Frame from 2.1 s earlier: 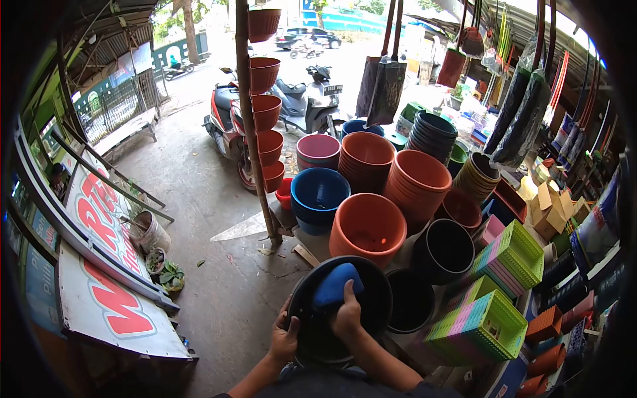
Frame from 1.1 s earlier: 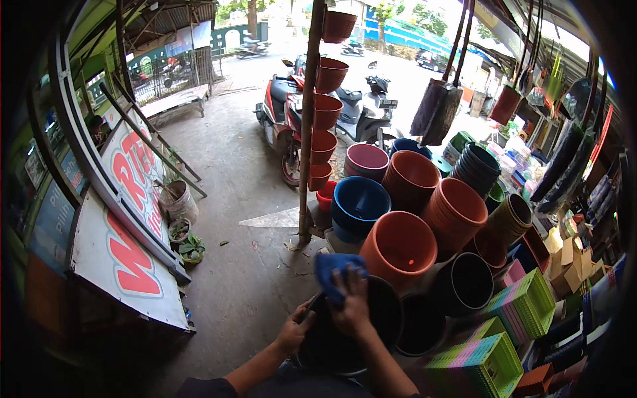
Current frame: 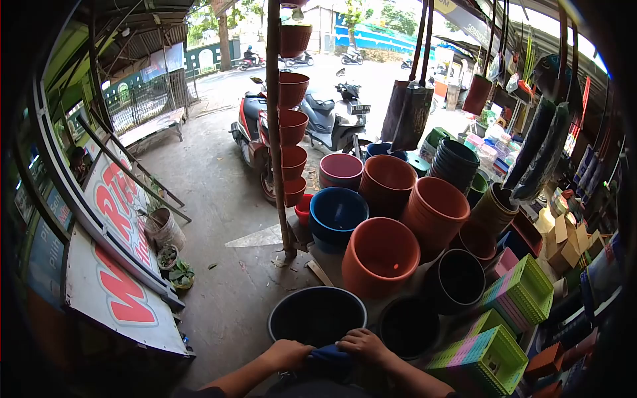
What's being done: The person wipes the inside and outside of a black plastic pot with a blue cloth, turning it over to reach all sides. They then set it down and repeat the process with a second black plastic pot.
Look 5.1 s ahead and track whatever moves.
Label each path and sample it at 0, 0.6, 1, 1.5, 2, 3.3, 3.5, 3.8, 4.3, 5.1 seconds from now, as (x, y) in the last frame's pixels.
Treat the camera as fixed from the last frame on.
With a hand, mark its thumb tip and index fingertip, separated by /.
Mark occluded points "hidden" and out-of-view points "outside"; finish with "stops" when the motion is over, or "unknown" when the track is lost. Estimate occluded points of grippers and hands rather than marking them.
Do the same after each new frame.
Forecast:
blue cloth: (331, 355) (318, 337) (332, 302) (442, 332) (372, 335) (419, 325) (411, 327) (416, 358) (448, 344) (411, 354)
black plastic pot: (317, 323) (334, 313) (339, 316) (375, 326) (377, 319) (355, 331) (355, 329) (365, 326) (419, 320) (409, 326)
left hand: (306, 360)/(317, 345) (306, 309)/(314, 311) (308, 302)/(314, 312) (333, 294)/(354, 298) (351, 304)/(369, 308) (329, 330)/(333, 321) (332, 330)/(334, 318) (347, 330)/(347, 326) (398, 359)/(400, 354) (387, 351)/(390, 350)
right hand: (347, 350)/(338, 345) (326, 357)/(314, 335) (337, 321)/(331, 294) (432, 328)/(417, 323) (352, 359)/(368, 333) (414, 330)/(418, 319) (399, 339)/(410, 323) (418, 364)/(413, 357) (436, 361)/(454, 342) (397, 368)/(407, 350)

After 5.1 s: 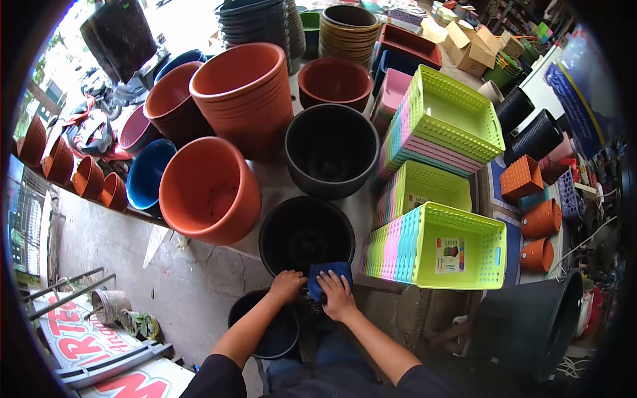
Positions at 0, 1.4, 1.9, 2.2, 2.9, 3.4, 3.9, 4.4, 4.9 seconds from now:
blue cloth: (328, 279) (294, 314) (285, 318) (276, 307) hidden hidden hidden (200, 358) (209, 281)
black plastic pot: (307, 241) (296, 254) stops
black plastic pot: (264, 324) (269, 323) (260, 324) (242, 313) (219, 300) (239, 301) (225, 317) (199, 309) (195, 322)
left hand: (300, 288)/(304, 284) (250, 348)/(238, 344) (234, 342)/(226, 341) (213, 339)/(200, 321) (186, 359)/(160, 328) (182, 362)/(156, 327) (192, 366)/(164, 336) (171, 354)/(153, 327) (178, 373)/(150, 337)
right hand: (323, 303)/(319, 278) (287, 304)/(300, 302) (281, 305)/(293, 301) (273, 301)/(282, 296) (208, 334)/(202, 321) (266, 287)/(258, 277) (192, 337)/(195, 338) (203, 372)/(203, 358) (221, 314)/(208, 274)

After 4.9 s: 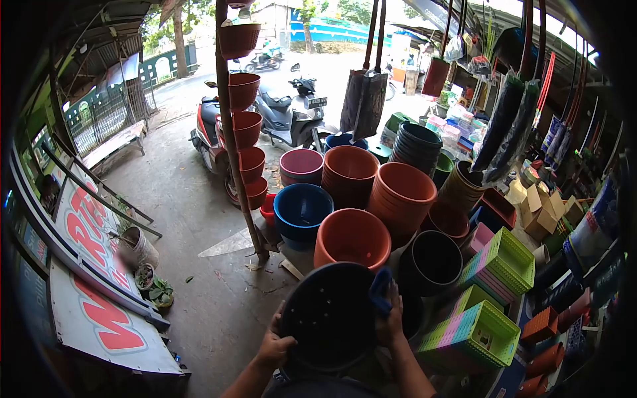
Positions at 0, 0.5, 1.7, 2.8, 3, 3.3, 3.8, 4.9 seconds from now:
blue cloth: (380, 292) (297, 354) (306, 350) (341, 331) (295, 339) (325, 302) (291, 356) (348, 370)
black plastic pot: (331, 316) (326, 310) (321, 321) (308, 312) (313, 321) (307, 346) (274, 344) (302, 355)
left hand: (293, 344)/(285, 308) (284, 331)/(282, 317) (286, 324)/(301, 329) (263, 333)/(292, 318) (269, 341)/(294, 332) (260, 364)/(270, 360) (242, 362)/(259, 360) (277, 366)/(282, 360)
right hand: (369, 315)/(383, 287) (307, 374)/(292, 348) (320, 367)/(306, 345) (331, 351)/(340, 329) (309, 357)/(296, 333) (330, 312)/(325, 309) (279, 371)/(292, 351) (345, 383)/(342, 378)

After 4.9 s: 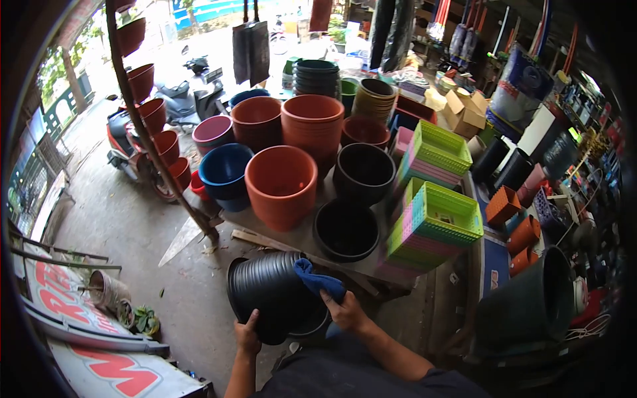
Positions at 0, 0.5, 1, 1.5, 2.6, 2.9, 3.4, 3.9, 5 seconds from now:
blue cloth: (318, 280) (352, 234) (372, 233) (364, 245) (329, 312) (327, 314) (332, 318) (328, 313) hidden
black plastic pot: (277, 294) (321, 231) (349, 217) (345, 228) stops
black plastic pot: (311, 324) (311, 324) (311, 324) (311, 324) (298, 308) (299, 311) (301, 310) (293, 298) (302, 277)
left hand: (257, 310)/(260, 304) (334, 278)/(333, 269) (349, 247)/(351, 246) (342, 257)/(344, 257) (277, 328)/(261, 322) (281, 336)/(271, 331) (284, 333)/(275, 333) (270, 315)/(262, 304) (292, 309)/(281, 292)
right hand: (322, 294)/(318, 292) (358, 264)/(353, 232) (371, 253)/(367, 232) (362, 263)/(358, 246) (330, 304)/(333, 306) (327, 308)/(332, 312) (330, 310)/(338, 310) (332, 303)/(334, 305) (321, 275)/(309, 272)

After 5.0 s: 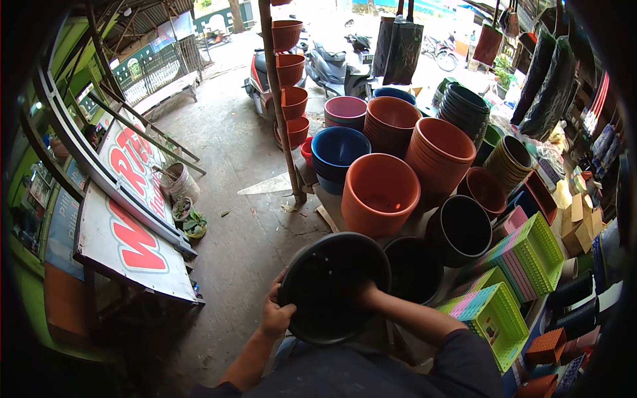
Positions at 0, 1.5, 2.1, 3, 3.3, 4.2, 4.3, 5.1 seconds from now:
blue cloth: hidden (382, 284) (299, 316) (366, 294) (356, 300) (388, 246) (396, 253) (327, 286)
black plastic pot: (333, 289) (329, 282) (337, 285) (343, 290) (363, 293) (340, 288) stops
left hand: (294, 309)/(297, 290) (294, 302)/(289, 277) (287, 283)/(295, 280) (332, 321)/(335, 313) (332, 292)/(337, 298) (262, 276)/(292, 272) (262, 276)/(293, 271) (314, 295)/(321, 293)
right hand: (352, 299)/(345, 288) (380, 309)/(377, 282) (309, 343)/(300, 308) (375, 306)/(364, 294) (358, 325)/(346, 302) (393, 256)/(377, 262) (397, 264)/(380, 262) (331, 314)/(318, 288)

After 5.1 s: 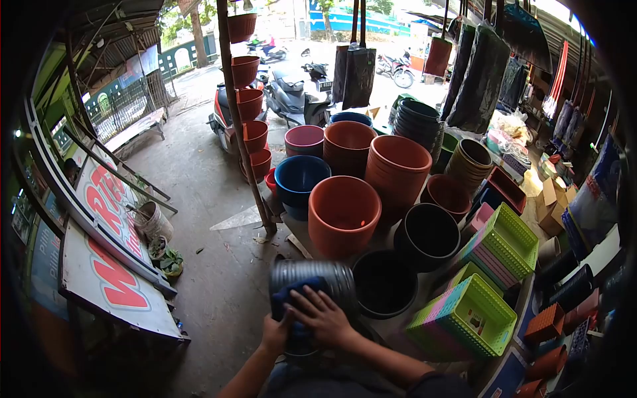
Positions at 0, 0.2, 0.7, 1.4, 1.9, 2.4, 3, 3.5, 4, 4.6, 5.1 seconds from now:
blue cloth: (299, 300) (318, 281) (361, 298) (363, 280) (334, 313) (302, 334) (338, 345) (415, 321) (403, 313) (389, 312) (330, 336)
black plastic pot: (313, 297) (318, 311) (307, 294) (312, 325) (297, 318) (294, 310) (315, 317) (379, 282) stops
left hand: (288, 310)/(296, 309) (298, 327)/(297, 320) (274, 307)/(285, 304) (282, 338)/(284, 327) (264, 325)/(276, 320) (275, 332)/(276, 326) (284, 333)/(282, 318) (340, 280)/(339, 277) (359, 281)/(355, 261) (341, 290)/(332, 275) (281, 349)/(272, 343)
right hand: (307, 327)/(290, 302) (326, 299)/(311, 276) (350, 299)/(346, 294) (361, 288)/(356, 288) (338, 331)/(332, 311) (304, 332)/(316, 315) (331, 336)/(354, 324) (406, 315)/(429, 303) (401, 309)/(420, 301) (385, 307)/(399, 298) (325, 340)/(333, 330)

